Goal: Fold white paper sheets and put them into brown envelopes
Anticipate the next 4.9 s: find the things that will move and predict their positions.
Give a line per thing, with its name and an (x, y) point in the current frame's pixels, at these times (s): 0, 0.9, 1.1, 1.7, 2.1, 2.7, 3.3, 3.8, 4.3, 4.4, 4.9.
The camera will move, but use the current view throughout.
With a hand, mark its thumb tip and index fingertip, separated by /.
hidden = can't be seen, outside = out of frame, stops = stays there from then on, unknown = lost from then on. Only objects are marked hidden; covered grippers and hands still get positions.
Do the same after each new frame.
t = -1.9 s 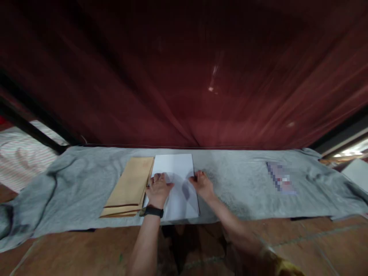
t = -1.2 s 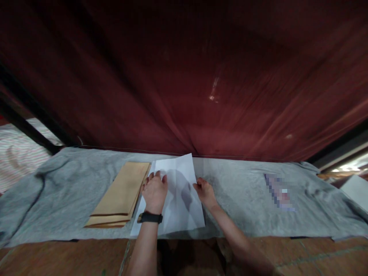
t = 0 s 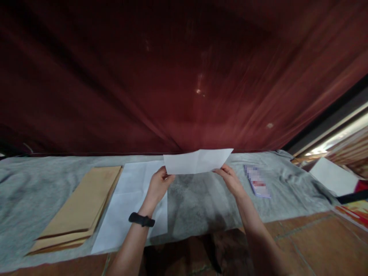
white paper sheet: (197, 162) (197, 181) (195, 185) (196, 184) (195, 185) (195, 185) (195, 181) (200, 176) (195, 181) (195, 181) (194, 184)
left hand: (176, 175)/(176, 171) (179, 192)/(175, 181) (174, 196)/(177, 184) (191, 187)/(194, 176) (191, 190)/(188, 177) (182, 191)/(179, 179) (185, 178)/(176, 167) (188, 181)/(174, 172) (184, 182)/(171, 168) (181, 183)/(171, 167) (178, 185)/(175, 171)
right hand: (215, 169)/(212, 168) (216, 188)/(216, 182) (217, 191)/(214, 180) (197, 184)/(193, 176) (200, 186)/(201, 175) (209, 184)/(211, 174) (196, 195)/(191, 181) (206, 181)/(205, 180) (204, 188)/(205, 186) (202, 194)/(199, 199) (197, 201)/(192, 195)

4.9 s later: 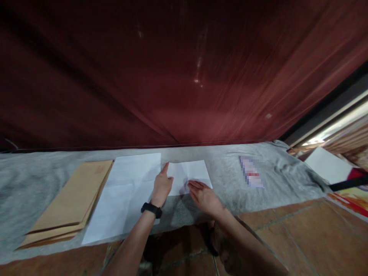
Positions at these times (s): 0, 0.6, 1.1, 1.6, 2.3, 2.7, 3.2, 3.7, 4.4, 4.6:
white paper sheet: (187, 176) (188, 176) (188, 176) (187, 177) (185, 179) (185, 179) (186, 166) (184, 166) (192, 179) (193, 172)
left hand: (171, 178)/(168, 164) (191, 179)/(193, 172) (189, 174)/(190, 164) (185, 192)/(192, 183) (189, 206)/(195, 198) (189, 207)/(195, 198) (179, 185)/(172, 166) (176, 177)/(174, 169) (177, 192)/(182, 189) (179, 184)/(177, 189)
right hand: (190, 192)/(185, 187) (192, 195)/(186, 189) (192, 198)/(186, 194) (195, 191)/(187, 191) (188, 170)/(183, 167) (188, 167)/(184, 162) (193, 154)/(193, 156) (197, 154)/(196, 156) (204, 184)/(201, 182) (204, 176)/(202, 177)

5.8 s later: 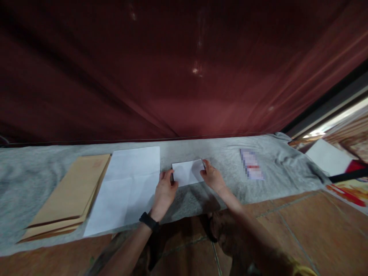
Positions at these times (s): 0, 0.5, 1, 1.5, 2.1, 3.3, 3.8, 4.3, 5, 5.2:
white paper sheet: (188, 172) (188, 173) (188, 172) (188, 173) (189, 172) (188, 163) (180, 157) (183, 163) (187, 171) (190, 166)
left hand: (174, 181)/(175, 172) (191, 189)/(191, 175) (187, 189)/(186, 175) (184, 188)/(179, 174) (185, 185)/(185, 176) (184, 172)/(182, 176) (178, 167)/(183, 165) (179, 169)/(176, 169) (181, 172)/(180, 172) (180, 172)/(179, 174)
right hand: (204, 172)/(203, 161) (204, 172)/(204, 163) (186, 179)/(184, 168) (196, 177)/(199, 163) (203, 169)/(201, 168) (195, 166)/(196, 168) (187, 175)/(186, 174) (186, 176)/(182, 177) (192, 171)/(190, 171) (195, 168)/(193, 168)

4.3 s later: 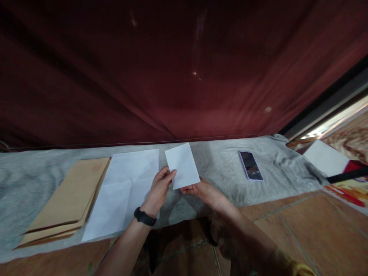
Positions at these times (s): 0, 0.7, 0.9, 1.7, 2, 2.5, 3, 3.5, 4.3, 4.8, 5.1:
white paper sheet: (182, 166) (186, 173) (189, 169) (190, 174) (190, 173) (189, 172) (189, 172) (188, 172) (193, 172) stops
left hand: (178, 171)/(176, 171) (180, 174)/(179, 175) (180, 175)/(179, 176) (177, 170)/(177, 164) (177, 172)/(175, 159) (176, 170)/(173, 157) (179, 179)/(175, 167) (179, 180)/(178, 171) (182, 182)/(185, 173) (180, 184)/(186, 174) (179, 179)/(183, 170)
right hand: (185, 179)/(181, 179) (191, 174)/(189, 173) (194, 171)/(192, 170) (185, 184)/(180, 175) (185, 181)/(182, 172) (188, 177)/(188, 166) (189, 176)/(191, 165) (192, 177)/(196, 166) (188, 178)/(186, 168) (199, 171)/(200, 161) (189, 175)/(185, 166)

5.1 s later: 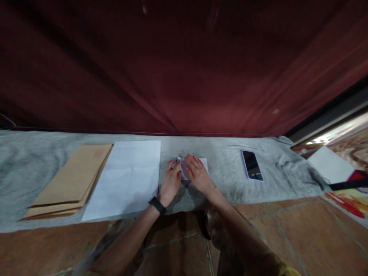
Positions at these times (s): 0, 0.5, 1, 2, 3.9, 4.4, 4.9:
brown envelope: (74, 173) (74, 173) (74, 173) (74, 173) hidden (68, 175) (105, 144)
left hand: (178, 172)/(183, 163) (178, 175)/(183, 169) (177, 174)/(181, 168) (191, 182)/(187, 168) unknown
right hand: (188, 169)/(185, 159) (188, 173)/(186, 163) (196, 170)/(197, 159) (194, 173)/(195, 161) (203, 168)/(202, 167) (204, 167)/(203, 167) (203, 159)/(203, 158)

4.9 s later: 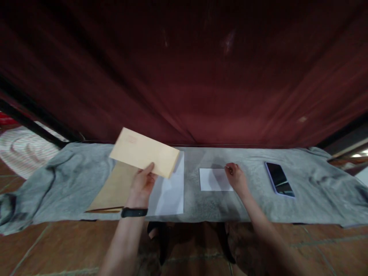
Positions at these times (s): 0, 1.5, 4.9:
brown envelope: (144, 153) (191, 168) (181, 186)
left hand: (153, 165)/(149, 161) (202, 189)/(200, 188) (188, 195)/(195, 170)
right hand: (225, 168)/(224, 168) (206, 170)/(204, 169) (206, 183)/(202, 181)

